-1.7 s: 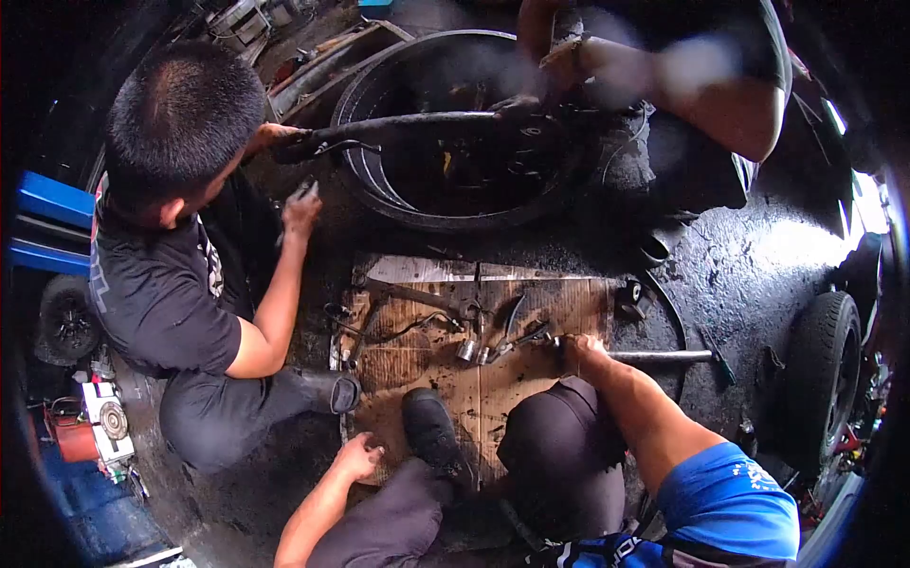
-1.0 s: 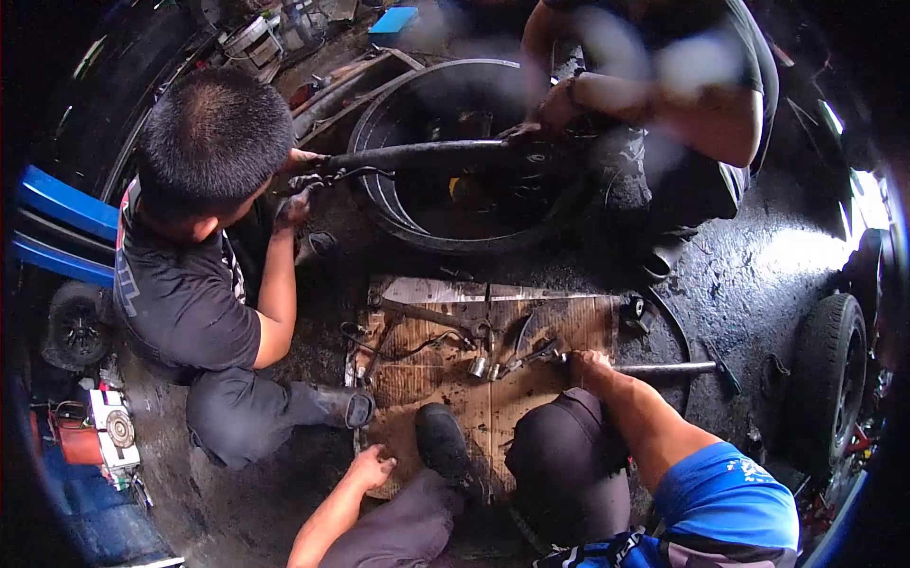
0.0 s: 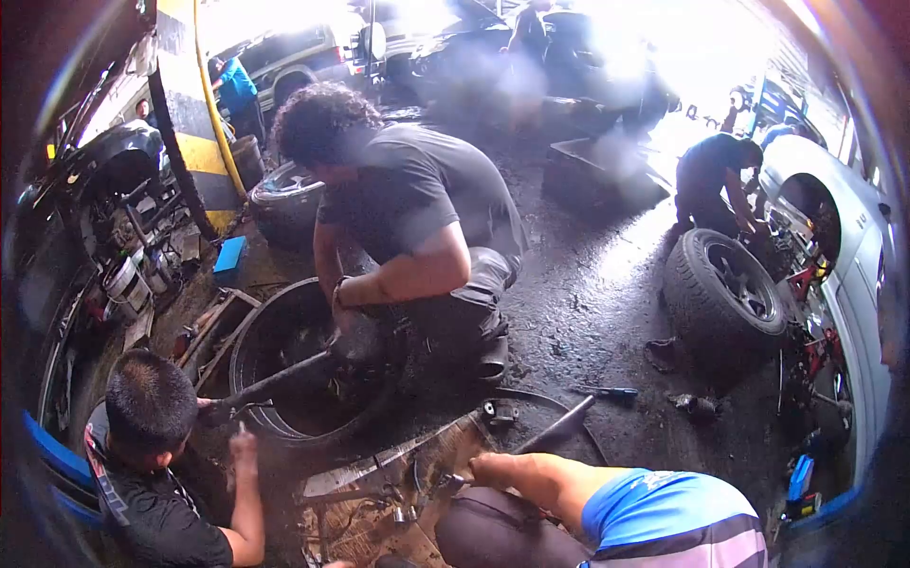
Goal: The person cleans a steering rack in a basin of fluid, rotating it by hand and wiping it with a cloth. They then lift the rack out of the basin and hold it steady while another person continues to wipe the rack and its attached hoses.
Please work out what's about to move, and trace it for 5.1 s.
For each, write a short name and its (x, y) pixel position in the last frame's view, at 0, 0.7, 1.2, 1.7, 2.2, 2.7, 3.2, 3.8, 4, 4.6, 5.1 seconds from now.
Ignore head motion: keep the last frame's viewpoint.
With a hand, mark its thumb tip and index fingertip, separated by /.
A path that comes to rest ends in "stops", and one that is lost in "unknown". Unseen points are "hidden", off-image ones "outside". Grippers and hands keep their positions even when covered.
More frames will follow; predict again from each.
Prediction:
left hand: outside/(349, 561) outside/(355, 547) (392, 567)/(363, 533) (409, 567)/(384, 531) outside/(383, 539) stops
right hand: (470, 476)/(478, 470) (324, 498)/(327, 476) (321, 522)/(315, 499) (325, 521)/(326, 499) stops

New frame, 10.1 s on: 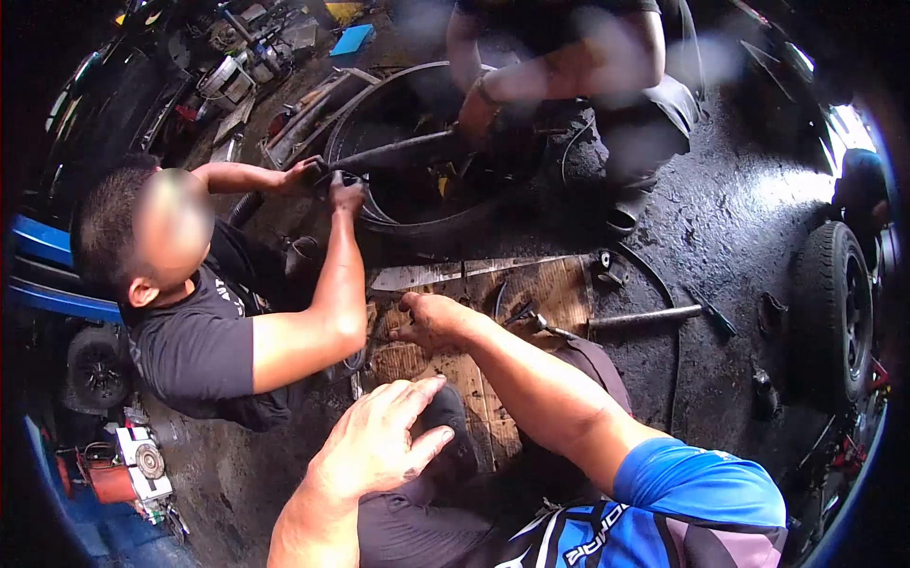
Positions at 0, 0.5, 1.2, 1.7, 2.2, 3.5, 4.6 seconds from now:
left hand: (447, 431)/(437, 377) (449, 434)/(439, 382) (445, 439)/(436, 387) (444, 439)/(435, 388) (444, 440)/(434, 386) (441, 442)/(432, 391) (443, 446)/(435, 395)

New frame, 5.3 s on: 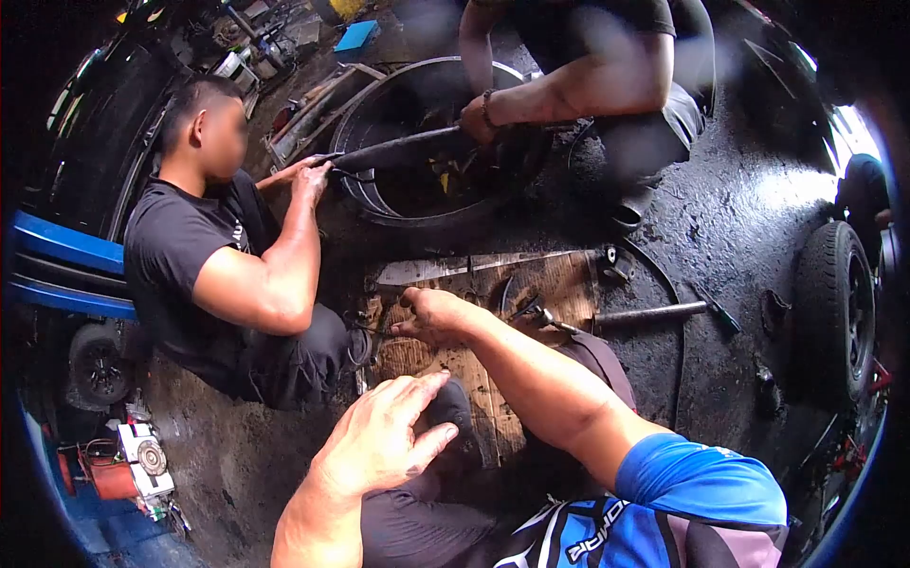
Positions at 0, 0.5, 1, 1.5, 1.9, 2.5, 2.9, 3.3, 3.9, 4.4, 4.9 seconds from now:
bent metal hydraulic line: (346, 173) (346, 173) (346, 173) (346, 173) (346, 173) (346, 173) (391, 323) (393, 315) (508, 206) (513, 146) (503, 147)
left hand: (451, 427)/(442, 373) (452, 428)/(442, 372) (452, 427)/(442, 373) (444, 427)/(435, 389) (427, 436)/(418, 400) (423, 445)/(411, 397) (400, 450)/(386, 404) (389, 442)/(375, 390) (403, 431)/(388, 376) (397, 427)/(381, 372) (398, 424)/(382, 371)
right hand: (397, 327)/(411, 299) (397, 329)/(411, 302) (397, 332)/(410, 302) (403, 300)/(414, 277) (472, 251)/(478, 237) (492, 326)/(492, 304) (462, 279)/(463, 276) (507, 269)/(502, 276) (607, 158)/(602, 155) (541, 83)/(540, 85) (538, 78)/(538, 83)

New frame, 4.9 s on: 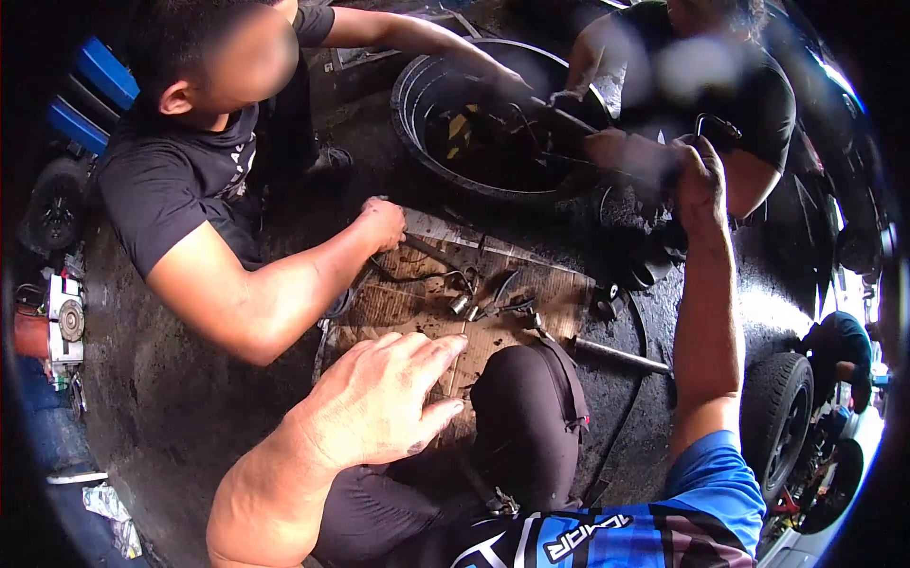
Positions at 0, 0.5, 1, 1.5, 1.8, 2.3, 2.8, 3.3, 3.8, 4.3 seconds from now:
bent metal hydraulic line: (604, 166) (599, 171) (595, 173) (591, 190) (594, 219) (602, 259) (601, 306) hidden hidden hidden
left hand: (456, 400)/(453, 336) (458, 403)/(456, 341) (458, 404)/(453, 345) (458, 416)/(454, 354) (456, 417)/(456, 353) (441, 424)/(444, 364) (439, 432)/(434, 369) (482, 429)/(488, 368) unknown
right hand: (678, 139)/(672, 140) (673, 143)/(670, 146) (668, 152)/(663, 153) (652, 169)/(649, 165) (644, 197)/(642, 197) (503, 249)/(501, 245) (513, 308)/(520, 305) (593, 229)/(576, 226) (568, 237)/(586, 209) (602, 177)/(634, 151)

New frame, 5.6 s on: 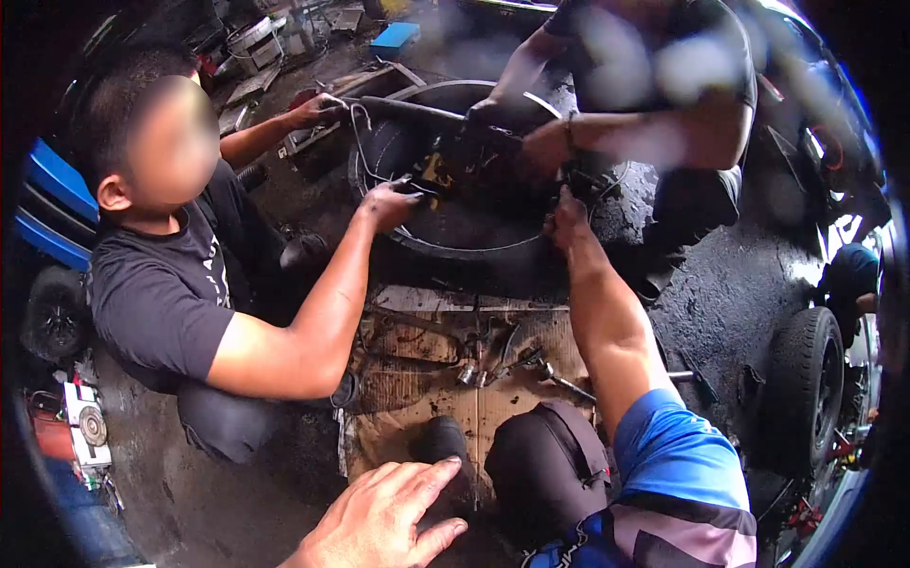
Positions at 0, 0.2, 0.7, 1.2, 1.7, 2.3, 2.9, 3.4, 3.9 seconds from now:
left hand: (465, 527)/(453, 461) (459, 528)/(451, 463) (441, 531)/(441, 473) (472, 525)/(461, 459) (498, 510)/(492, 447) (496, 511)/(492, 449) (496, 513)/(491, 451) (495, 515)/(490, 451) (493, 498)/(491, 436)
right hand: (563, 184)/(551, 193) (541, 184)/(539, 193) (548, 182)/(546, 199) (560, 245)/(560, 248) (547, 294)/(553, 277) (552, 330)/(560, 332) (554, 335)/(559, 338) (577, 264)/(566, 273) (568, 209)/(571, 207)

